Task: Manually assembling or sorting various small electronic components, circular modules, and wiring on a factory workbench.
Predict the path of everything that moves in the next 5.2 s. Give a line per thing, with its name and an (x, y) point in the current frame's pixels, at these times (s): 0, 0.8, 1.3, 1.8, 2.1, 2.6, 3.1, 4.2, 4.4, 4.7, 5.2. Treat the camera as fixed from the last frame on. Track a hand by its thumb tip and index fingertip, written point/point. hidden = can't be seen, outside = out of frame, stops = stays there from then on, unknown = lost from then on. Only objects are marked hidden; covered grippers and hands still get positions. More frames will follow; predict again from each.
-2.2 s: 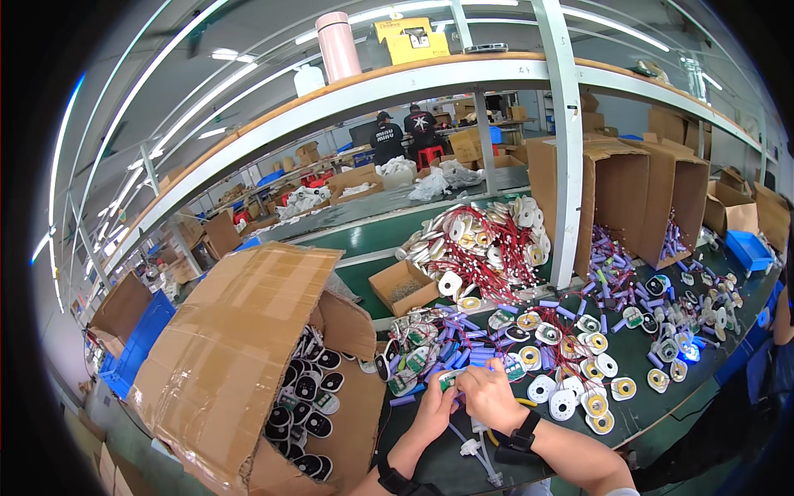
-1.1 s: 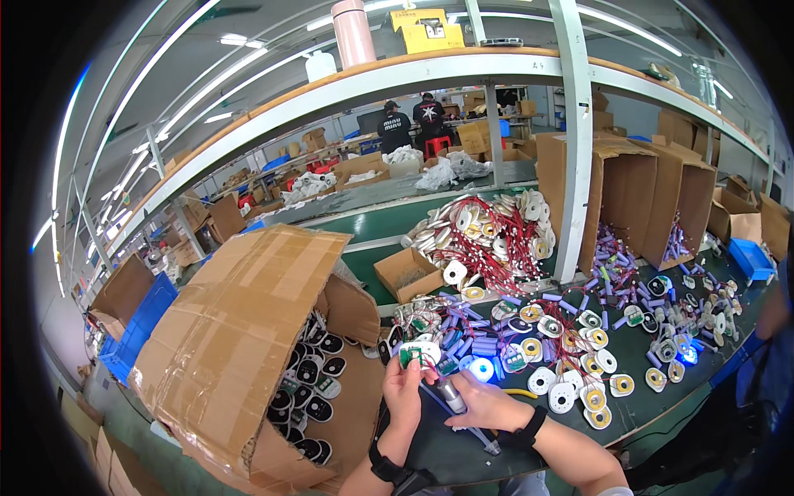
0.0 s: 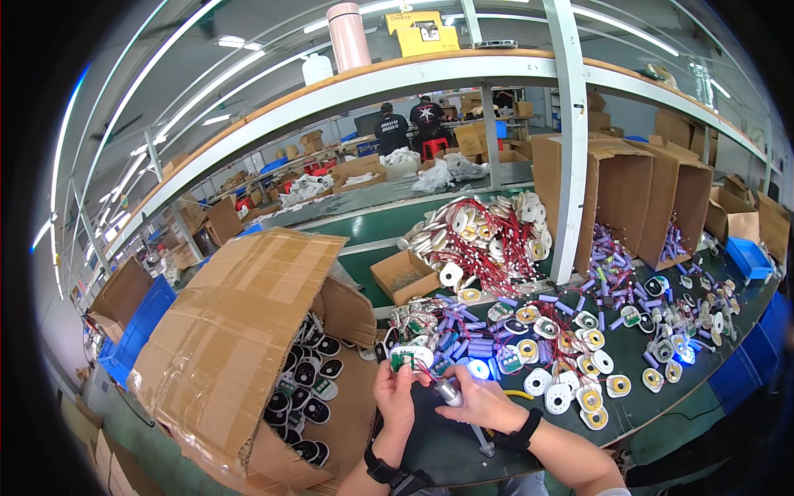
circuit module assembly with metal pump and tubing: (423, 372) (426, 374) (425, 376) (412, 378) (421, 377) (421, 390) (487, 419) (698, 335) (700, 312) (702, 310) hidden
left hand: (405, 365)/(408, 360) (410, 366)/(413, 359) (410, 367)/(411, 361) (377, 357)/(381, 352) (384, 355)/(388, 348) (395, 353)/(401, 350) (457, 374)/(463, 372) (461, 383)/(463, 383) (458, 381)/(460, 382) stops
right hand: (442, 412)/(451, 372) (451, 417)/(452, 386) (455, 414)/(446, 397) (441, 420)/(427, 403) (435, 425)/(427, 391) (424, 430)/(415, 414) (500, 429)/(461, 433) (719, 293)/(698, 305) (722, 279)/(705, 290) (724, 283)/(711, 286) (746, 301)/(735, 302)

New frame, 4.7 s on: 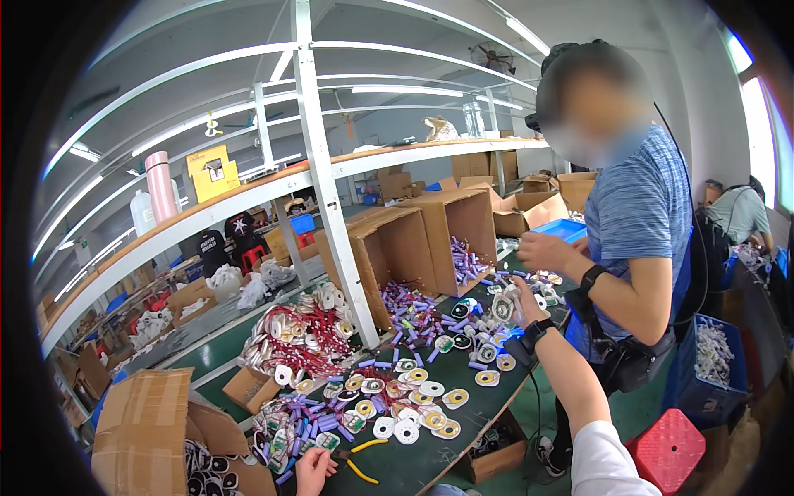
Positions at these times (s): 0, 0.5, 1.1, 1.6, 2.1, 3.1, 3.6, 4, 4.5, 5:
black-faced oval module with green circuit board: (328, 441) (328, 441) (328, 441) (328, 441) (328, 441) (328, 441) (326, 443) (326, 444) (321, 446) (317, 428)
white and yellow LED ring with red wire: hidden hidden hidden hidden hidden (353, 422) (347, 425) (341, 438) (333, 468) (333, 468)
left hand: (325, 454)/(329, 455) (321, 453)/(326, 455) (318, 454)/(321, 455) (326, 456)/(321, 445) (342, 457)/(336, 447) (336, 460)/(330, 450) (332, 459)/(328, 450) (317, 450)/(323, 447) (312, 449)/(314, 440) (314, 451)/(313, 437)
right hand: (515, 274)/(503, 283) (538, 276)/(527, 283) (466, 367)/(461, 373) (362, 461)/(361, 451) (357, 450)/(364, 447) (344, 419)/(356, 415) (332, 415)/(339, 421) (335, 433)/(343, 439) (339, 484)/(349, 489) (324, 420)/(327, 434)

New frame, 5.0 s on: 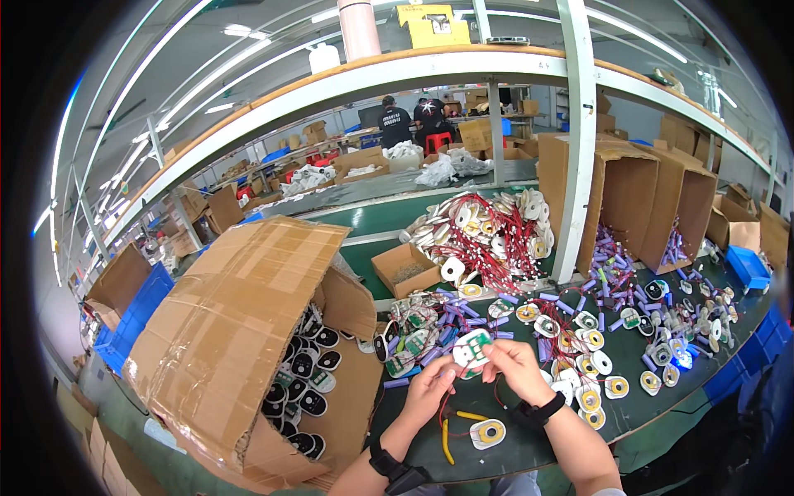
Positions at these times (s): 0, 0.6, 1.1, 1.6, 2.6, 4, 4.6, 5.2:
black-faced oval module with green circuit board: (471, 350) (445, 354) (437, 364) (437, 361) (420, 346) (436, 363) (443, 361) (458, 342)
white and yellow LED ring with red wire: (488, 433) (488, 433) (488, 433) (488, 433) (482, 398) (488, 401) (488, 401) (498, 400)
left hand: (453, 373)/(459, 356) (453, 372)/(452, 353) (436, 361)/(447, 364) (426, 358)/(445, 360) (428, 354)/(425, 349) (429, 360)/(438, 364) (433, 362)/(443, 361) (429, 363)/(449, 350)
right hand: (488, 347)/(481, 362) (454, 387)/(455, 360) (472, 370)/(470, 364) (465, 381)/(467, 375) (482, 409)/(481, 392) (460, 385)/(459, 357) (458, 387)/(459, 359) (480, 347)/(467, 355)

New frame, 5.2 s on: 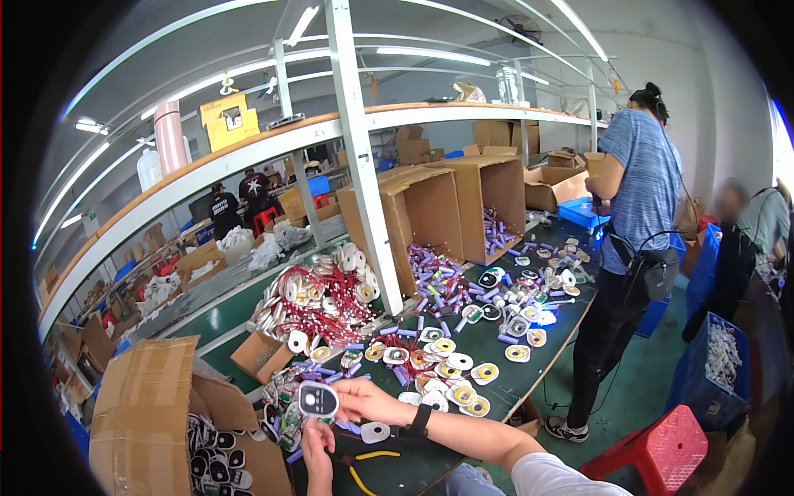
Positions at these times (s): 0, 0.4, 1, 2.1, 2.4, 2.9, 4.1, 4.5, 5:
black-faced oval module with green circuit board: (318, 399) (434, 286) (525, 243) hidden hidden hidden hidden hidden hidden
white and yellow LED ring with red wire: (375, 432) (477, 406) hidden hidden hidden hidden hidden hidden hidden
left hand: (308, 427)/(321, 410) (321, 422)/(329, 414) (326, 425)/(333, 426) (311, 421)/(323, 432) stops
right hand: (335, 396)/(330, 407) (453, 290)/(445, 306) (537, 247)/(533, 253) (345, 376)/(350, 378) (348, 370)/(356, 375) stops

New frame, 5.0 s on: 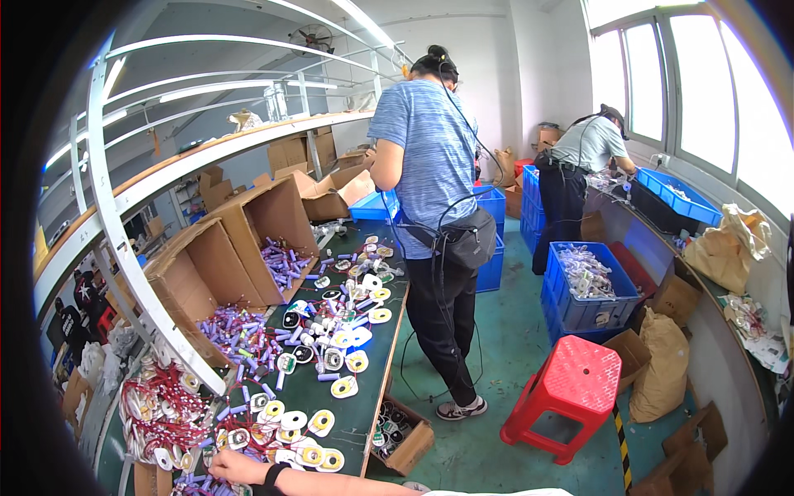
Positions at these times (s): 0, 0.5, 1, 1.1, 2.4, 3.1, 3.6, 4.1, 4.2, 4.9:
black-faced oval module with green circuit board: (241, 495) (241, 495) (241, 495) (241, 495) (241, 495) (241, 495) (243, 489) (247, 488) (245, 490) (218, 478)
right hand: (214, 470)/(224, 475) (213, 471)/(223, 478) (213, 470)/(223, 477) (214, 470)/(223, 476) (216, 478)/(222, 479) (245, 494)/(248, 491) (254, 486)/(248, 473) (258, 486)/(247, 469) (257, 488)/(244, 470) (225, 463)/(219, 460)

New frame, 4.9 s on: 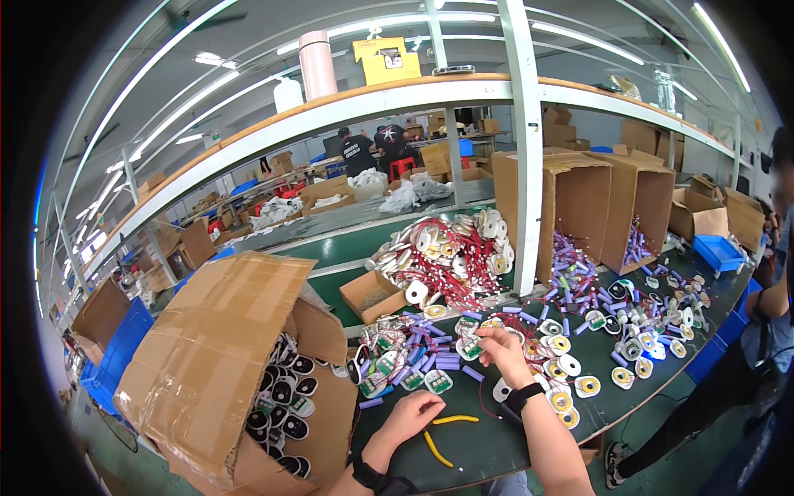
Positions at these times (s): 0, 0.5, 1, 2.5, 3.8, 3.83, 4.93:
black-faced oval module with green circuit board: (469, 347) (489, 333) (453, 371) (471, 346) (477, 338) (477, 338) (467, 347)
left hand: (443, 407)/(441, 404) (438, 398)/(437, 391) (441, 396)/(440, 389) (425, 388)/(421, 379) (422, 385)/(417, 370) (422, 385)/(418, 370) (426, 392)/(424, 379)
right hand: (483, 342)/(477, 335) (507, 331)/(490, 323) (468, 370)/(455, 357) (476, 340)/(472, 340) (492, 330)/(483, 334) (494, 330)/(484, 334) (483, 336)/(474, 339)

